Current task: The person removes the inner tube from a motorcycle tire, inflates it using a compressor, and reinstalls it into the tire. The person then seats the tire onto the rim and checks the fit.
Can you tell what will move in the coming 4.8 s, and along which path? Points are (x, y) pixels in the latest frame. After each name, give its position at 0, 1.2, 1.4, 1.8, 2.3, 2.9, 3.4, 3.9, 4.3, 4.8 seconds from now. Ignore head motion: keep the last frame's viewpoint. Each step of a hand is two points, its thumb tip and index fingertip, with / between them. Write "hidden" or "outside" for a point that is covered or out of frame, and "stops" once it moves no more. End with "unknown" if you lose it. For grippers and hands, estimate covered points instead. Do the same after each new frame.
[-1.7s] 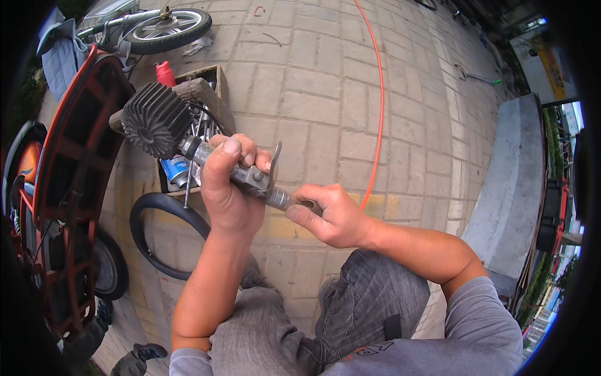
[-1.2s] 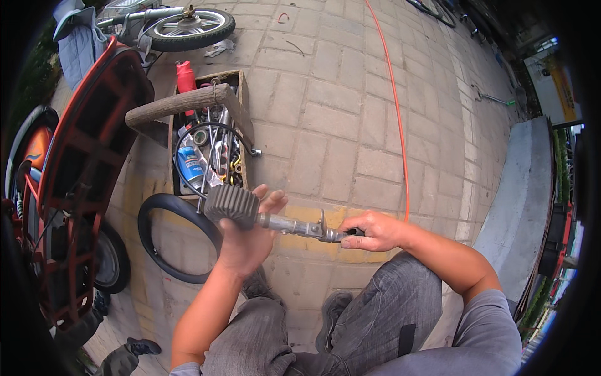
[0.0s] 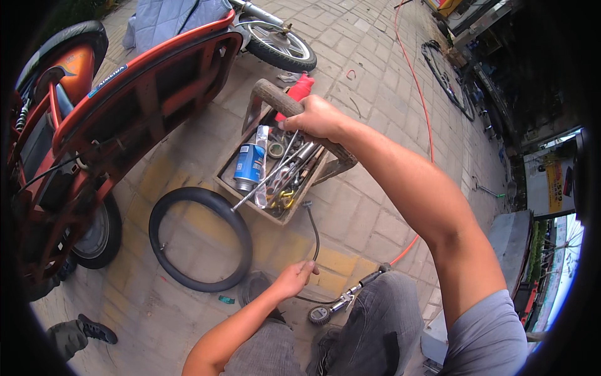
wooden toolbox with tools: (277, 160) (341, 173) (341, 173) (332, 176) (338, 179) stops
short black hose with brass tip: hidden hidden hidden (363, 192) (378, 207) (374, 252) (335, 251) (338, 277) (339, 278) (323, 263)
red handheld power tool: (299, 91) (369, 210) (377, 219) stops
left hand: (314, 267)/(316, 276) (282, 247)/(277, 231) (298, 227)/(299, 211) (310, 241)/(309, 230) (321, 211)/(324, 222) (336, 219)/(338, 222) (321, 196)/(316, 201) (336, 247)/(342, 240) (336, 247)/(335, 233) (324, 210)/(321, 205)
right hand: (285, 126)/(299, 124) (340, 233)/(354, 214) (356, 216)/(360, 216) (344, 205)/(349, 207) (375, 217)/(370, 229) (403, 223)/(393, 233) (371, 230)/(361, 232) (353, 247)/(349, 237) (352, 247)/(346, 242) (345, 233)/(341, 234)

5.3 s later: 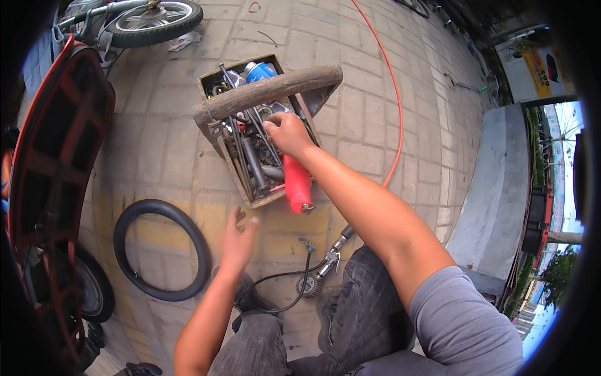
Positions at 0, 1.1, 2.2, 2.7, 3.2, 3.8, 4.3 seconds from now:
tire inflator gun with gauge and hose: (325, 267) (315, 278) (265, 321) (274, 311) (281, 313) (269, 322) (322, 267)
black inner tube: (161, 249) (164, 246) (176, 274) (196, 273) (214, 272) (187, 267) (167, 278)
left hand: (252, 218)/(236, 207) (136, 274)/(137, 274) (207, 315)/(198, 293) (224, 308)/(221, 302) (238, 310)/(237, 308) (202, 295)/(197, 274) unknown
right hand: (262, 124)/(263, 125) (272, 258)/(276, 256) (204, 294)/(200, 302) (205, 280)/(204, 293) (209, 288)/(213, 304) (190, 264)/(192, 291) (339, 249)/(323, 240)

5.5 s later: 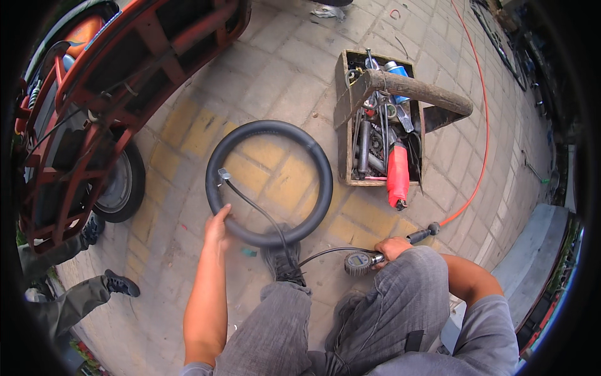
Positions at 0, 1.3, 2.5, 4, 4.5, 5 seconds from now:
tire inflator gun with gauge and hose: (377, 258) (439, 263) (385, 245) (359, 251) (413, 237) (381, 238)
black inner tube: (269, 183) (261, 189) (283, 191) (177, 349) stops
left hand: (228, 203)/(228, 209) (216, 193)/(202, 181) (248, 185)/(243, 183) (203, 339)/(202, 341) (271, 339)/(281, 299) outside/(242, 362)
right hand: (378, 267)/(383, 256) (573, 194)/(559, 101) (255, 215)/(255, 219) (305, 221)/(309, 206) (336, 255)/(339, 235) (316, 333)/(321, 322)

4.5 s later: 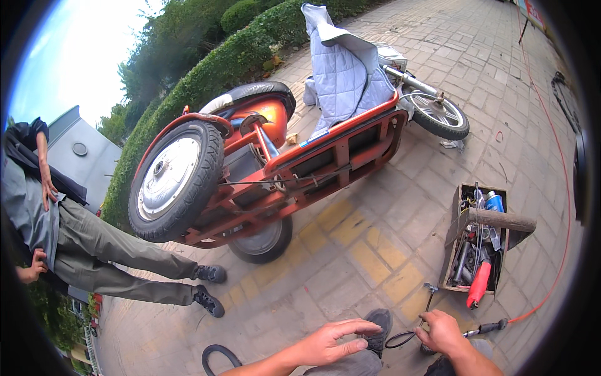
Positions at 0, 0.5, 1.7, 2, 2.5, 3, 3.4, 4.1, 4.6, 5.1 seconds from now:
tire inflator gun with gauge and hose: (471, 332) (448, 331) stops
black tire on silver hub wheel: (174, 179) (174, 179) (173, 181) (169, 177) (175, 181) (181, 224) (180, 223) (171, 176) (173, 176) (178, 188)
left hand: (365, 350)/(379, 333) (328, 370)/(337, 362) (143, 228)/(157, 238) (146, 232)/(159, 240) (152, 240)/(163, 251) (141, 236)/(155, 249) (141, 231)/(153, 246) (136, 238)/(148, 244) (123, 235)/(135, 240) (126, 228)/(134, 241)
right hand: (414, 333)/(421, 320) outside (239, 152)/(253, 168) (211, 170)/(211, 160) (210, 177)/(213, 165) (446, 293)/(442, 302) (349, 207)/(363, 222) (210, 162)/(239, 152) (186, 197)/(229, 171) (165, 206)/(191, 207)

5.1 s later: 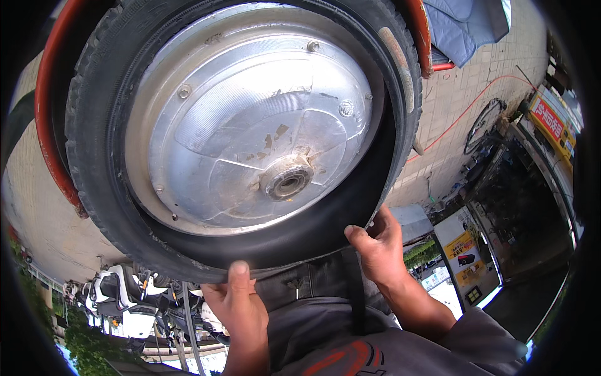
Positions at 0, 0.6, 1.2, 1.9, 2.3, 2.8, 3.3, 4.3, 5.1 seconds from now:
black tire on silver hub wheel: (252, 130) (244, 131) (240, 129) (237, 134) (257, 137) (251, 130) (253, 128) (255, 131) (232, 132)
left hand: (244, 270)/(229, 255) (300, 267)/(287, 237) (178, 228)/(144, 214) (243, 284)/(208, 248) (259, 250)/(237, 237) (203, 226)/(166, 213) (228, 235)/(202, 221) (236, 253)/(213, 234) (241, 290)/(209, 254)
right hand: (349, 227)/(354, 200) (342, 233)/(352, 205) (331, 209)/(338, 195) (276, 262)/(282, 242) (297, 240)/(297, 222) (319, 211)/(322, 193) (299, 217)/(302, 203) (297, 226)/(292, 216) (291, 268)/(286, 243)

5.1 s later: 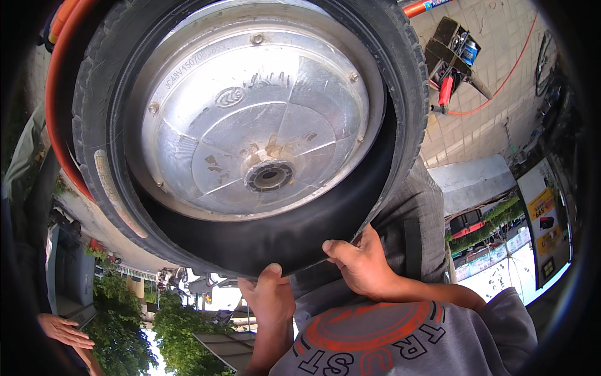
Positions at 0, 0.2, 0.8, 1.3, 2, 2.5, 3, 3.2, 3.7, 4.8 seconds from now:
left hand: (274, 266)/(250, 234) (272, 266)/(249, 234) (216, 223)/(183, 212) (282, 263)/(256, 232) (259, 254)/(245, 233) (272, 259)/(263, 232) (206, 226)/(182, 217) (257, 254)/(238, 231) (274, 267)/(254, 234) (291, 258)/(287, 247)
right hand: (326, 245)/(327, 217) (324, 244)/(325, 217) (331, 196)/(340, 173) (308, 239)/(313, 232) (358, 196)/(360, 173) (334, 220)/(336, 211) (325, 207)/(327, 196) (360, 181)/(366, 163) (317, 252)/(314, 244) (356, 239)/(353, 225)

